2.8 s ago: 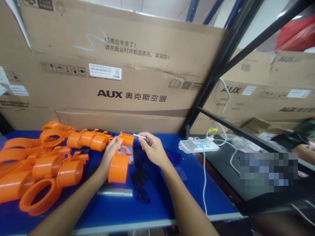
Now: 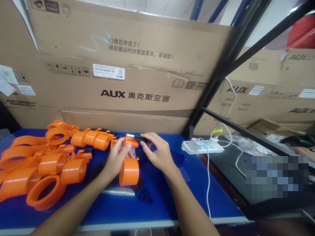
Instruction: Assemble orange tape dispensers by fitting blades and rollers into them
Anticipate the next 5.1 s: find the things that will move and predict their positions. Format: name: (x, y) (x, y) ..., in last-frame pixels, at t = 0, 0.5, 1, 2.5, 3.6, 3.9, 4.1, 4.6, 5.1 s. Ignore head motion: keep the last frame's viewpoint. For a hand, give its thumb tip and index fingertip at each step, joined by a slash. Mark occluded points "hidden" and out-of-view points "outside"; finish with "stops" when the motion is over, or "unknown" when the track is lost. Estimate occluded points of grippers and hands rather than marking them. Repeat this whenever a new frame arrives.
orange tape dispenser: (129, 164) (131, 167) (126, 164) (124, 163) (129, 167) (128, 167) (125, 167) (124, 168) (125, 170)
small metal blade: (130, 136) (132, 137) (130, 136) (127, 135) (124, 138) (124, 137) (124, 137) (125, 138) (126, 139)
black roller: (141, 138) (136, 141) (130, 139) (128, 138) (124, 142) (124, 141) (124, 141) (125, 142) (126, 143)
small blue plastic side cover: hidden hidden hidden (139, 145) (134, 143) (134, 143) (133, 142) (132, 145) (133, 146)
left hand: (131, 143)/(131, 141) (133, 145)/(134, 141) (127, 138)/(130, 148) (125, 138)/(124, 143) (132, 143)/(128, 140) (132, 143)/(128, 140) (131, 143)/(127, 142) stops
right hand: (144, 142)/(140, 136) (140, 144)/(135, 137) (143, 143)/(137, 136) (143, 144)/(143, 143) (138, 146)/(132, 137) (137, 147)/(132, 141) (134, 147)/(135, 147) (133, 148)/(135, 151) (134, 149)/(136, 152)

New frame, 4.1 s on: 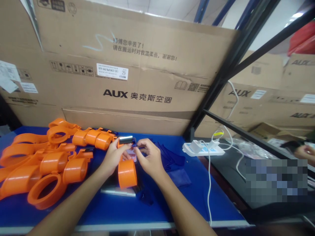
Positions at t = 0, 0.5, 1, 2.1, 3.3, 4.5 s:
orange tape dispenser: (127, 167) (126, 169) (127, 170) hidden (121, 156) (132, 166)
small blue plastic side cover: (135, 143) (134, 145) (135, 146) (138, 156) (112, 134) (125, 142)
right hand: (136, 147)/(137, 147) (135, 149)/(137, 151) (136, 150)/(138, 152) (139, 149)/(133, 143) (148, 148)/(152, 145) (142, 143)/(140, 144)

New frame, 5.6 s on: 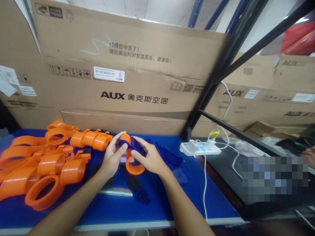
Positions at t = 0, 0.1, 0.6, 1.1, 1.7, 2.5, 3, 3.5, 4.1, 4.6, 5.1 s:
orange tape dispenser: (132, 157) (131, 151) (126, 144) (135, 156) (129, 138) (133, 139) (168, 130) (167, 137) (164, 138) stops
orange tape dispenser: (58, 136) (58, 136) (58, 136) (58, 136) (58, 136) (58, 136) (58, 136) (58, 136) (58, 136) (57, 132) (66, 121)
black roller: hidden hidden hidden (129, 135) (108, 137) (112, 142) (152, 129) (154, 137) (152, 136) stops
small blue plastic side cover: (122, 144) (123, 143) (131, 140) (138, 137) hidden hidden hidden hidden hidden hidden hidden
translucent blue plastic guard: (137, 146) (139, 147) (136, 149) (129, 143) (120, 136) (124, 138) (160, 129) hidden hidden hidden hidden
left hand: (126, 144)/(124, 133) (127, 146)/(124, 132) (129, 145)/(122, 138) (123, 142)/(126, 134) (119, 136)/(114, 134) (127, 142)/(115, 134) (130, 145)/(127, 137) (142, 166)/(142, 167) (134, 160)/(136, 154) (65, 131)/(60, 125) (72, 119)/(69, 114)
right hand: (132, 152)/(132, 134) (131, 154)/(133, 134) (131, 155)/(130, 138) (140, 142)/(135, 144) (146, 140)/(146, 127) (140, 141)/(146, 126) (170, 128)/(180, 128) (169, 135)/(178, 134) (165, 135)/(172, 131) (165, 132)/(171, 128) (164, 131)/(169, 125)

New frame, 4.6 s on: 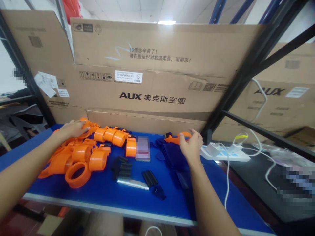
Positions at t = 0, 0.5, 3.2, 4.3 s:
orange tape dispenser: (85, 127) (93, 119) (129, 147) (140, 158)
left hand: (90, 127)/(86, 122) (97, 117)/(94, 113) (128, 128)/(133, 142) (140, 140)/(140, 145)
right hand: (182, 133)/(189, 129) (182, 131)/(187, 126) (148, 158)/(148, 157) (159, 137)/(162, 134)

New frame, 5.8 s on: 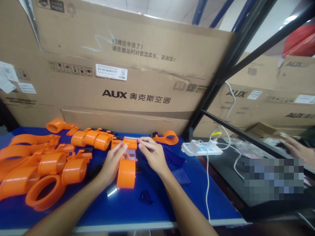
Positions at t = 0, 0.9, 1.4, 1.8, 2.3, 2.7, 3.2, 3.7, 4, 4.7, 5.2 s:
orange tape dispenser: (127, 167) (126, 170) (132, 175) (127, 181) (127, 179) (127, 178) (128, 179) (126, 177) (127, 178) (124, 174) (125, 174)
small metal blade: (130, 138) (130, 139) (134, 143) (132, 148) (130, 147) (130, 146) (131, 147) (129, 145) (128, 144) (123, 141) (123, 142)
black roller: hidden (145, 144) (136, 146) (133, 152) (131, 149) (131, 149) (132, 150) (130, 148) (128, 148) (123, 144) (123, 145)
small blue plastic side cover: hidden hidden hidden hidden hidden hidden hidden (145, 148) (141, 147) (133, 145) (132, 147)
left hand: (127, 144)/(128, 152) (127, 146)/(126, 149) (132, 151)/(133, 148) (133, 149)/(134, 157) (131, 148)/(131, 156) (132, 148)/(131, 155) (133, 149)/(132, 154) (130, 146)/(130, 152) (132, 149)/(129, 150) (127, 147)/(127, 145) (128, 147)/(126, 145)
right hand: (139, 144)/(136, 141) (145, 149)/(145, 147) (140, 150)/(136, 145) (147, 149)/(139, 140) (142, 151)/(140, 144) (141, 151)/(141, 144) (141, 155)/(140, 146) (143, 148)/(143, 147) (140, 143)/(143, 142) (134, 149)/(134, 148) (132, 150)/(133, 151)

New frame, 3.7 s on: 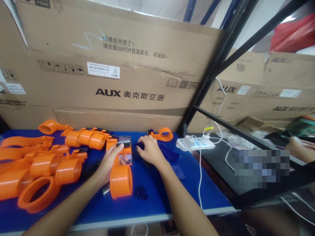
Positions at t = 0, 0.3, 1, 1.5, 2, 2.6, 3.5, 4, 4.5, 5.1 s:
orange tape dispenser: (121, 174) (122, 175) (119, 172) (120, 171) (120, 171) (120, 183) (119, 178) (130, 180) (134, 176) (134, 160)
small metal blade: (124, 143) (123, 142) (117, 139) (117, 140) (117, 140) hidden hidden hidden hidden hidden
black roller: (125, 146) (123, 146) (118, 142) (118, 143) (118, 143) (125, 147) hidden hidden hidden hidden
small blue plastic side cover: (140, 146) (135, 144) (127, 143) (126, 144) (125, 144) (131, 151) (127, 149) (127, 151) (124, 150) (117, 145)
translucent blue plastic guard: hidden hidden hidden hidden hidden hidden hidden hidden (141, 149) (135, 138)
left hand: (124, 144)/(124, 150) (126, 147)/(124, 148) (122, 145)/(122, 143) (122, 145)/(121, 143) (122, 145)/(122, 143) (130, 154)/(127, 139) (127, 147)/(131, 148) (128, 151)/(132, 148) (127, 150)/(130, 146) (120, 144)/(120, 137)
right hand: (138, 146)/(138, 144) (134, 141)/(138, 139) (128, 146)/(129, 146) (127, 148)/(128, 149) (127, 149)/(127, 148) (131, 144)/(127, 138) (140, 137)/(140, 140) (157, 146)/(156, 139) (143, 140)/(141, 135) (134, 144)/(132, 132)

